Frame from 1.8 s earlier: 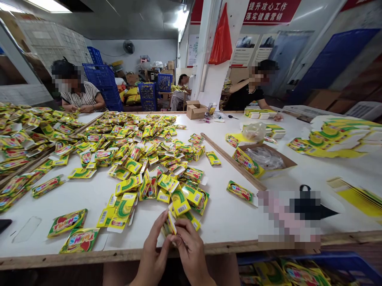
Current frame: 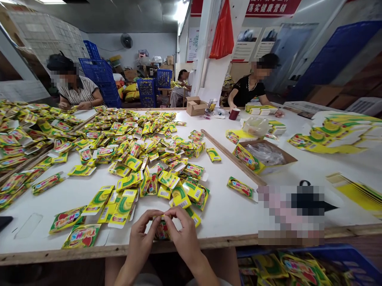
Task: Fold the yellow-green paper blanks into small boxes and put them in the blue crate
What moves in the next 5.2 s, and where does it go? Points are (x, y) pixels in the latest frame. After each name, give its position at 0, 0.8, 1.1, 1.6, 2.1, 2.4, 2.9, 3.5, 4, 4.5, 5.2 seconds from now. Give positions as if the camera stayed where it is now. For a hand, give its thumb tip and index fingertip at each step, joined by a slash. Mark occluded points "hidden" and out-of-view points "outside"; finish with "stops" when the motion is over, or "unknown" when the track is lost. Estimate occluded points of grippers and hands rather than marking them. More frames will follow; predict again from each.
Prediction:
yellow-green paper box: (180, 197) (181, 200) (180, 195) (182, 198) (163, 205) (161, 214) (159, 228) (159, 229) (159, 228) (206, 234) hidden
yellow-green paper box: (123, 207) (123, 207) (123, 207) (123, 207) (123, 207) (123, 207) (123, 207) (123, 207) (123, 207) (121, 204) (158, 227)
yellow-green paper box: (193, 218) (193, 218) (193, 218) (189, 216) (187, 215) (186, 214) stops
yellow-green paper box: (193, 190) (193, 190) (193, 190) (199, 192) (213, 210) stops
left hand: (160, 218)/(163, 215) (179, 207)/(180, 191) (175, 207)/(181, 200) (176, 204)/(179, 196) (149, 214)/(150, 205) (158, 222)/(159, 207) (155, 225)/(154, 212) (156, 223)/(161, 217) (157, 218)/(160, 215) (144, 204)/(141, 191) (159, 205)/(157, 201)
right hand: (167, 215)/(165, 218) (253, 237)/(250, 236) (196, 227)/(191, 231) (188, 212)/(188, 198) (176, 204)/(179, 192) (176, 205)/(174, 206) (165, 219)/(164, 215) (163, 219)/(160, 218) (165, 215)/(161, 216) (211, 223)/(206, 220) (167, 221)/(166, 205)

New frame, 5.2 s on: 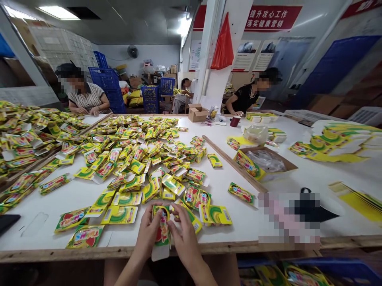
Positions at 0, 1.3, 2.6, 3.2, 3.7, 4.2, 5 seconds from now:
yellow-green paper box: (161, 229) (172, 227) (170, 227) (169, 232) (171, 230) (169, 231) hidden
left hand: (163, 207)/(160, 204) (167, 226)/(170, 215) (164, 233)/(171, 220) (165, 223)/(170, 219) (168, 221)/(169, 220) (164, 229)/(171, 225) (132, 207)/(129, 197)
right hand: (169, 223)/(169, 207) (176, 222)/(179, 214) (173, 230)/(170, 218) (174, 222)/(170, 220) (174, 219)/(171, 220) (174, 227)/(171, 226) (203, 230)/(201, 234)

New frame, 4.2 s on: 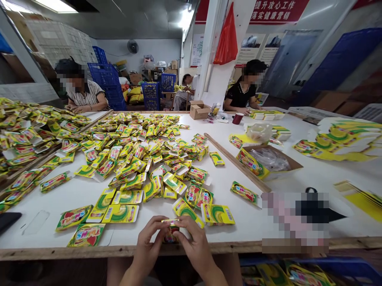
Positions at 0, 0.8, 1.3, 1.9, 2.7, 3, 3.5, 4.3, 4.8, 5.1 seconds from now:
yellow-green paper box: (121, 214) (118, 212) (146, 225) (176, 224) (179, 225) (179, 227) (178, 229) (179, 230) stops
left hand: (165, 229)/(172, 225) (133, 205)/(129, 195) (147, 214)/(153, 209) (172, 222)/(172, 214) (173, 222)/(175, 208) (173, 225)/(174, 213) (174, 225)/(180, 221) (175, 230)/(180, 222) (175, 226)/(179, 222) (174, 227)/(179, 227)
right hand: (175, 227)/(172, 225) (205, 230)/(203, 234) (175, 234)/(173, 219) (182, 224)/(180, 212) (184, 225)/(182, 211) (185, 226)/(182, 212) (184, 222)/(182, 217) (183, 228)/(179, 223) (185, 223)/(181, 222) (185, 228)/(182, 227)

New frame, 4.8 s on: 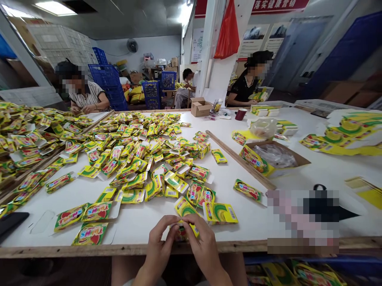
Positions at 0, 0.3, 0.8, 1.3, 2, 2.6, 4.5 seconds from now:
yellow-green paper box: (187, 211) (187, 211) (187, 211) (192, 216) (189, 223) (192, 229) (340, 56)
left hand: (176, 226)/(180, 222) (175, 227)/(180, 227) (174, 233)/(183, 228) (183, 213)/(178, 200) (181, 222)/(178, 212) (185, 222)/(192, 217) (188, 227)/(190, 215)
right hand: (186, 223)/(182, 222) (186, 228)/(182, 227) (188, 231)/(182, 230) unknown

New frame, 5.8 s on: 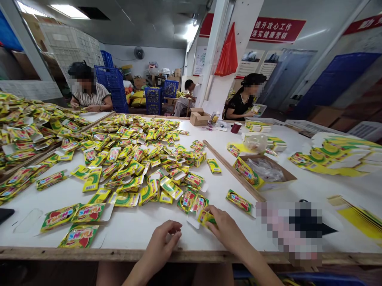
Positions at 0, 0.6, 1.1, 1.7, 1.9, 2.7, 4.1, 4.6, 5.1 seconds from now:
yellow-green paper box: (205, 218) (171, 216) (173, 224) (175, 230) (175, 232) (174, 233) hidden hidden hidden
yellow-green paper box: (148, 191) (148, 191) (148, 191) (148, 191) (148, 191) (148, 191) (147, 190) (171, 233) (177, 234)
left hand: (180, 232)/(182, 228) (176, 223)/(177, 211) (169, 221)/(164, 208) (169, 225)/(175, 214) (170, 225)/(175, 219) (171, 225)/(176, 219) (151, 194)/(149, 185) (170, 226)/(172, 222) (173, 224)/(176, 218)
right hand: (209, 222)/(204, 213) (182, 220)/(179, 210) (182, 220)/(184, 215) (185, 227)/(182, 218) (184, 225)/(180, 222) (179, 224)/(177, 220) (224, 247)/(221, 244) (180, 224)/(177, 216) (183, 224)/(178, 217)

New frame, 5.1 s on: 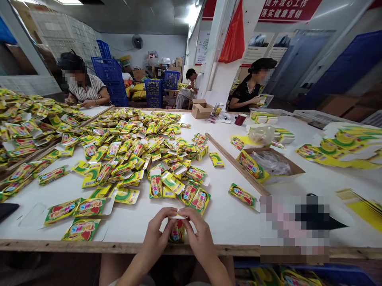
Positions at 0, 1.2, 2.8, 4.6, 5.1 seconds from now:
yellow-green paper box: (156, 185) (156, 185) (172, 232) hidden hidden
left hand: (173, 219)/(177, 214) (159, 187)/(151, 176) (164, 219)/(162, 212) unknown
right hand: (184, 219)/(179, 212) (255, 255)/(252, 256) (170, 216)/(169, 214) outside/(295, 283) outside

